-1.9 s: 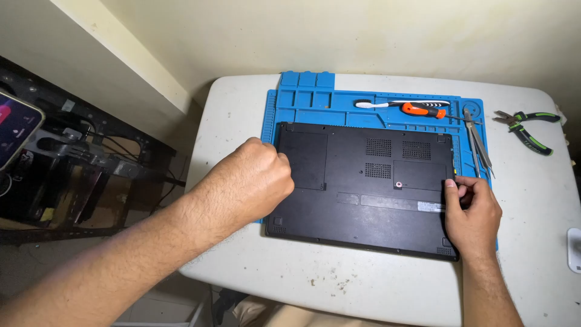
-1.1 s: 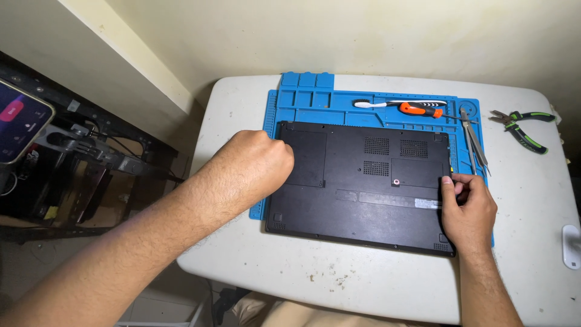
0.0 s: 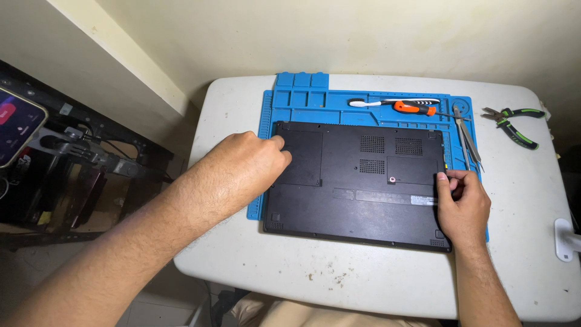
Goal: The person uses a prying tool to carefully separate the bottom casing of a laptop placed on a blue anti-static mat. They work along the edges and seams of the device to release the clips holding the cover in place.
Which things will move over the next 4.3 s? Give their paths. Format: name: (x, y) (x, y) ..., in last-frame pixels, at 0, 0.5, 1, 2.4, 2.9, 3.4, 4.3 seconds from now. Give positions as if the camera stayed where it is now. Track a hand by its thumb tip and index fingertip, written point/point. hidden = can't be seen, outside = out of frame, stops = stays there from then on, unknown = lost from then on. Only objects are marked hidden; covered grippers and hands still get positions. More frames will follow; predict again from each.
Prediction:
thin black screwdriver with yellow tape on shaft: hidden hidden hidden hidden hidden (282, 178) (325, 212)
left hand: (225, 170)/(260, 175) (228, 162)/(256, 177) (226, 166)/(249, 181) (226, 174)/(254, 184) (226, 173)/(253, 184) (273, 186)/(247, 182) (313, 220)/(303, 221)
right hand: (443, 175)/(447, 178) (443, 176)/(446, 177) (442, 175)/(446, 176) (442, 175)/(445, 176) (443, 175)/(446, 176) (442, 177)/(456, 168) (372, 217)/(375, 214)

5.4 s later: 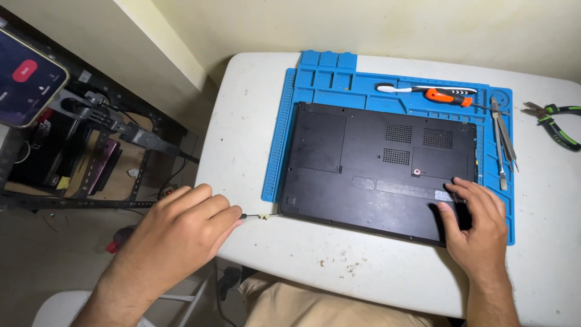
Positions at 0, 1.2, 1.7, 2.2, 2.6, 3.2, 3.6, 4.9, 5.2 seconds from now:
thin black screwdriver with yellow tape on shaft: (249, 216) hidden hidden hidden hidden hidden hidden (251, 200) (265, 210)
left hand: (237, 219)/(233, 217) (240, 211)/(257, 235) (248, 194)/(271, 213) (252, 201)/(273, 225) (254, 203)/(277, 219) (251, 201)/(274, 217) (245, 201)/(264, 224) (235, 207)/(207, 212) (240, 222)/(247, 219)

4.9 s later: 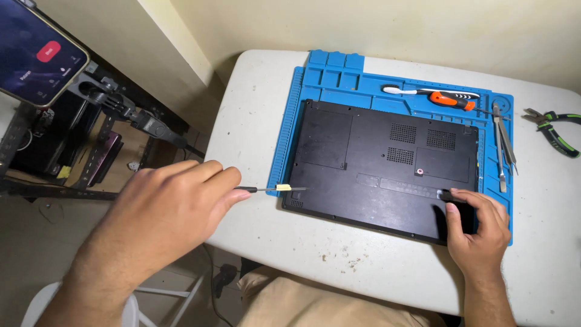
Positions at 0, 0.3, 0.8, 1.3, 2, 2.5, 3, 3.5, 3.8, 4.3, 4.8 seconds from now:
thin black screwdriver with yellow tape on shaft: (261, 189) (270, 203) (273, 216) (268, 214) (305, 213) hidden hidden hidden hidden hidden hidden
left hand: (245, 195)/(218, 199) (245, 214)/(252, 211) (255, 230)/(255, 227) (249, 229)/(251, 225) (273, 203)/(291, 204) (316, 207)/(310, 236) (339, 219)/(334, 248) (327, 216)/(342, 241) (327, 210)/(348, 228) (327, 220)/(337, 246) (325, 214)/(338, 239)

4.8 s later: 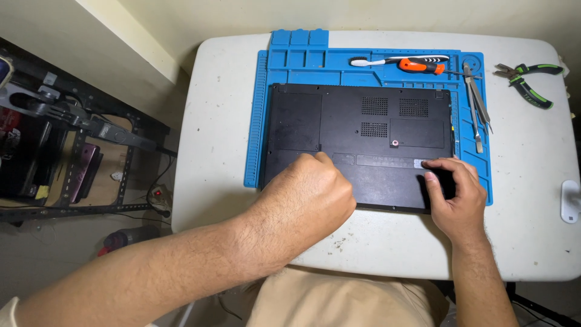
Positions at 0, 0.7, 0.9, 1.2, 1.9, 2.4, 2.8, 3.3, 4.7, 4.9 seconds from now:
left hand: (297, 197)/(312, 221) (299, 200)/(311, 221) (293, 193)/(310, 211) (293, 201)/(306, 224) (275, 220)/(273, 218) (280, 222)/(277, 219) (275, 220)/(273, 217) (276, 223)/(274, 217) (266, 191)/(274, 194) (301, 192)/(295, 217)

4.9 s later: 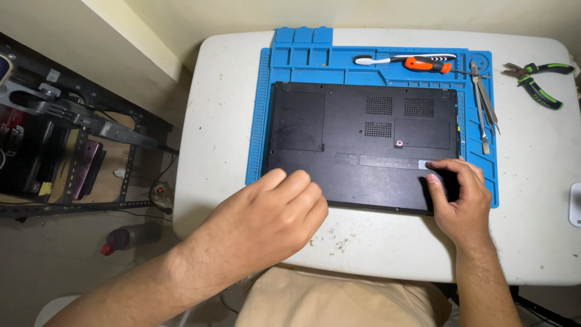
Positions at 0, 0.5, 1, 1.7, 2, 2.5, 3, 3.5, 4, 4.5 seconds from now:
thin black screwdriver with yellow tape on shaft: hidden hidden hidden (313, 195) (328, 198) (337, 198) (340, 201) (267, 135) (267, 140) (273, 140)
black screwdriver with yellow collar: (458, 141) (458, 141) (458, 141) (458, 141) (458, 141) (458, 141) (458, 141) (458, 141) (461, 134) (472, 132)
left hand: (303, 194)/(295, 219) (306, 187)/(309, 217) (290, 197)/(301, 224) (283, 192)/(277, 196) (300, 194)/(294, 203) (319, 203)/(310, 199) (317, 206)/(310, 199) (293, 168)/(267, 151) stops
right hand: (431, 176)/(435, 166) (433, 175)/(435, 166) (433, 176)/(434, 166) (399, 200)/(410, 172) (381, 203)/(388, 187) (375, 211)/(379, 207) (363, 215)/(386, 191) (416, 165)/(460, 141) (463, 169)/(463, 129) (484, 153)/(515, 128)

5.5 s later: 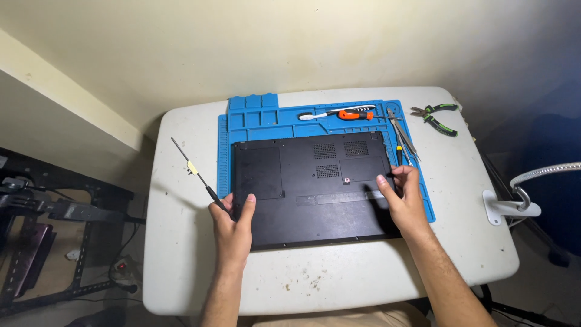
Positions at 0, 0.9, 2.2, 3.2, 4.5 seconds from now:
thin black screwdriver with yellow tape on shaft: (202, 180) (252, 171) hidden hidden hidden
left hand: (248, 197)/(235, 204) (261, 197)/(232, 191) (379, 224)/(371, 235) (375, 213)/(374, 213) (358, 222)/(369, 238)

